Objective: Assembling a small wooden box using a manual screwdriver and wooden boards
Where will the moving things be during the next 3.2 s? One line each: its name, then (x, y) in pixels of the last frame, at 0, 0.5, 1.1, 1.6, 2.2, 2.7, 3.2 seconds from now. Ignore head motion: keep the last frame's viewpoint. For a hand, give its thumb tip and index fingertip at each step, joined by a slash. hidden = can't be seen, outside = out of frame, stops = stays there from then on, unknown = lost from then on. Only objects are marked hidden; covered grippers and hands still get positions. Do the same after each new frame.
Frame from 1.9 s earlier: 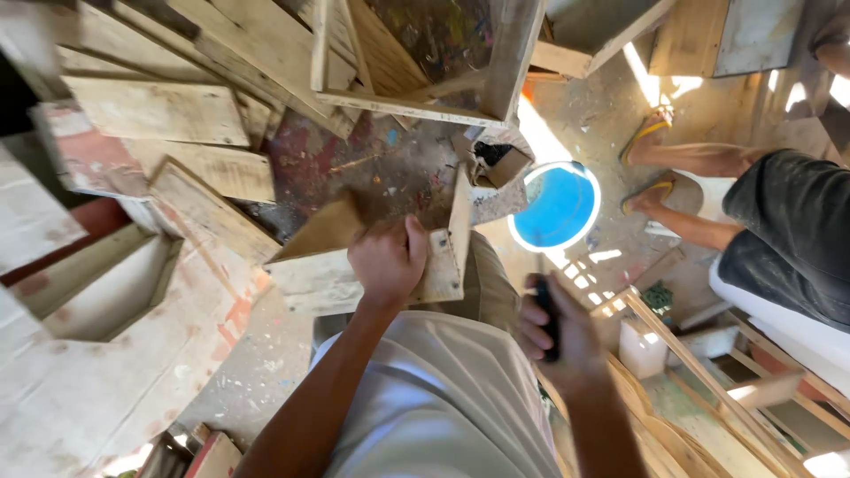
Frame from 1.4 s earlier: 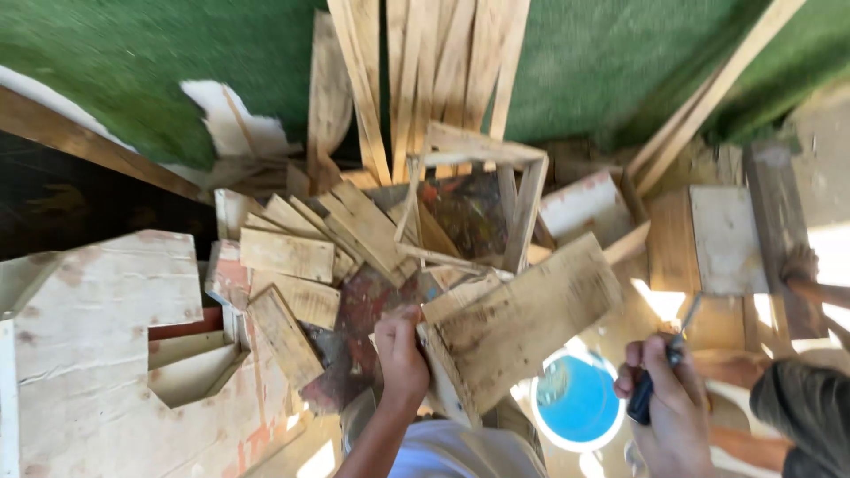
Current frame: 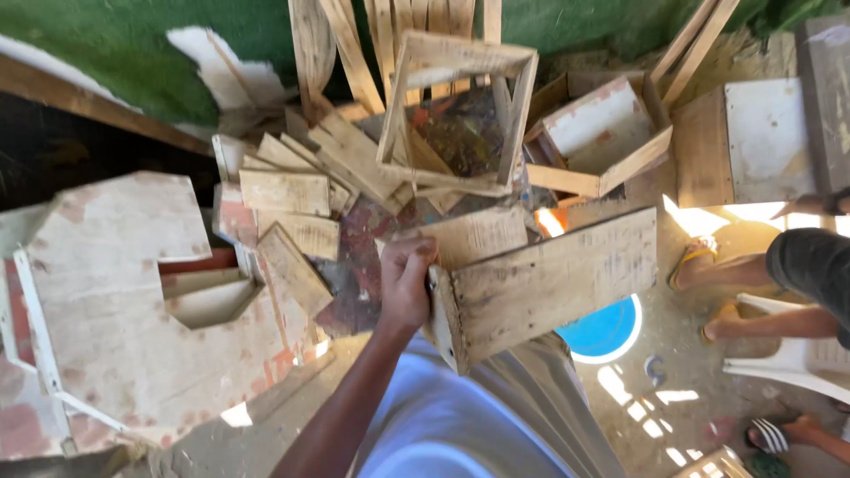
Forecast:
black-handled screwdriver: hidden hidden hidden hidden (628, 262) (487, 257) (496, 252)
partly assembled U-shaped wooden box: (518, 281) (508, 274) (430, 250) (395, 282) (433, 325) (408, 260) (419, 254)
left hand: (431, 246)/(425, 280) (409, 244)/(401, 273) (313, 261)/(315, 281) (268, 314)/(286, 343) (307, 305)/(323, 330) (300, 292)/(326, 276) (369, 277)/(347, 260)

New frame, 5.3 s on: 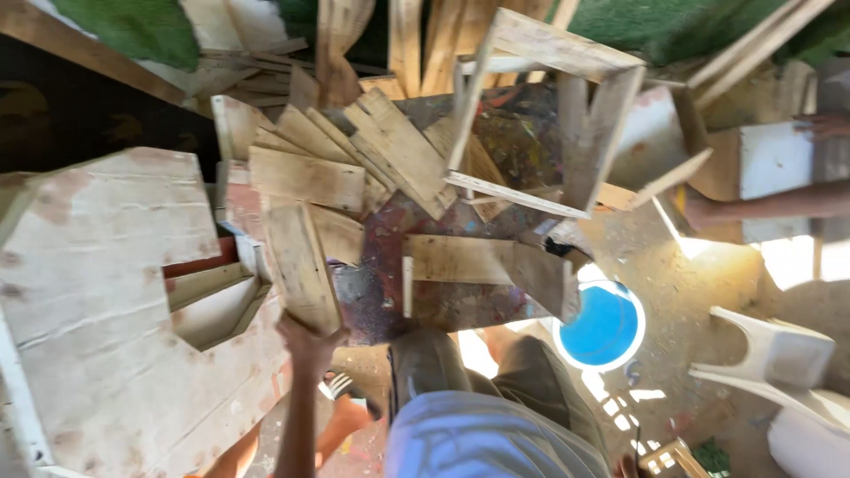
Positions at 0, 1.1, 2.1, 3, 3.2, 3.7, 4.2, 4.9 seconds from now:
black-handled screwdriver: hidden (576, 286) (529, 298) (523, 287) (524, 286) (524, 286) (518, 285) hidden
partly assembled U-shaped wooden box: (478, 268) (494, 290) (488, 303) (481, 301) (481, 302) (487, 303) (481, 301) (495, 300)
rectangular wooden board: (303, 268) (496, 295) (492, 310) (486, 307) (487, 309) (490, 309) (485, 308) (501, 309)
left hand: (355, 334)/(292, 307) (422, 339)/(451, 265) (443, 353)/(456, 270) (430, 350)/(425, 281) (429, 351)/(423, 280) (436, 356)/(432, 275) (427, 347)/(427, 266) (425, 342)/(439, 277)

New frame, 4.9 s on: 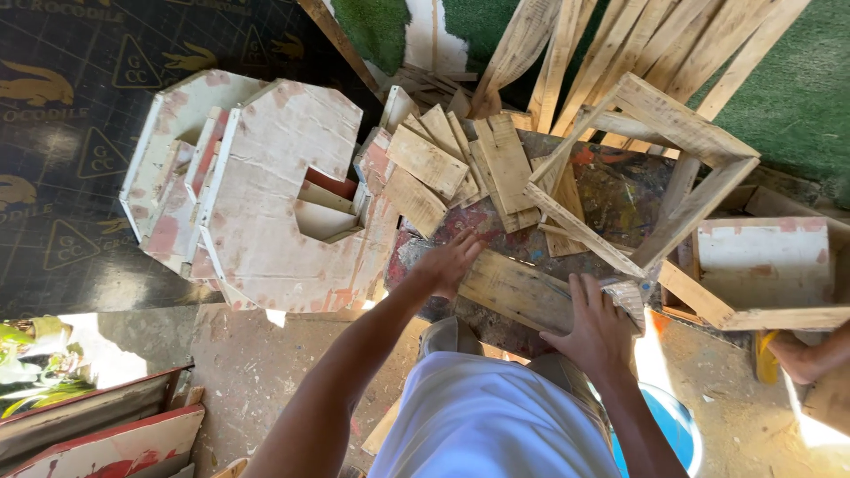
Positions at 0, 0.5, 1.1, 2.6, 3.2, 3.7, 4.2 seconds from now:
partly assembled U-shaped wooden box: (522, 292) (531, 294) (528, 308) (528, 303) (527, 296) (530, 296) (526, 280)
rectangular wooden board: (521, 293) (531, 295) (526, 310) (527, 305) (525, 300) (527, 299) (521, 290)
left hand: (449, 295)/(484, 246) (462, 306)/(491, 239) (451, 307)/(488, 244) (447, 296)/(490, 243) stops
right hand: (544, 336)/(576, 276) (568, 348)/(597, 286) (557, 366)/(593, 298) (567, 363)/(593, 298) stops

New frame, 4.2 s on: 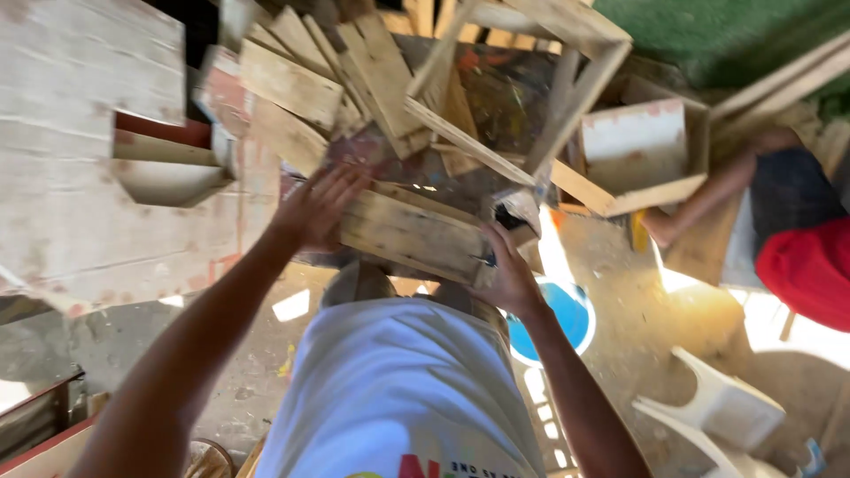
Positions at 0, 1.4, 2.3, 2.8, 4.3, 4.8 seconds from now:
left hand: (338, 250)/(370, 182) (397, 274)/(440, 215) stops
right hand: (467, 291)/(479, 227) (466, 293)/(494, 228) stops

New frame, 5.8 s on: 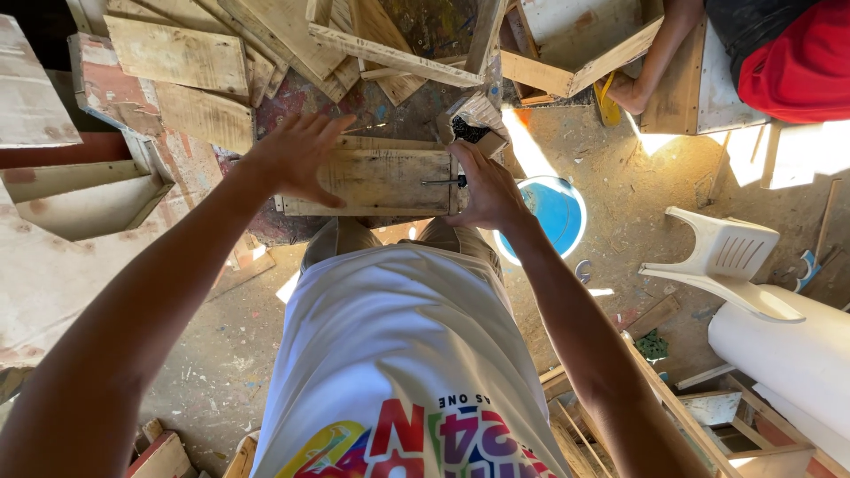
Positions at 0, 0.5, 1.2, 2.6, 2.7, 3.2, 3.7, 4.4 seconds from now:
left hand: (343, 216)/(353, 118) (300, 226)/(268, 131) (291, 221)/(277, 142) (289, 225)/(275, 151) (291, 226)/(275, 152) (289, 225)/(278, 150) (376, 226)/(387, 139) (374, 221)/(395, 151)

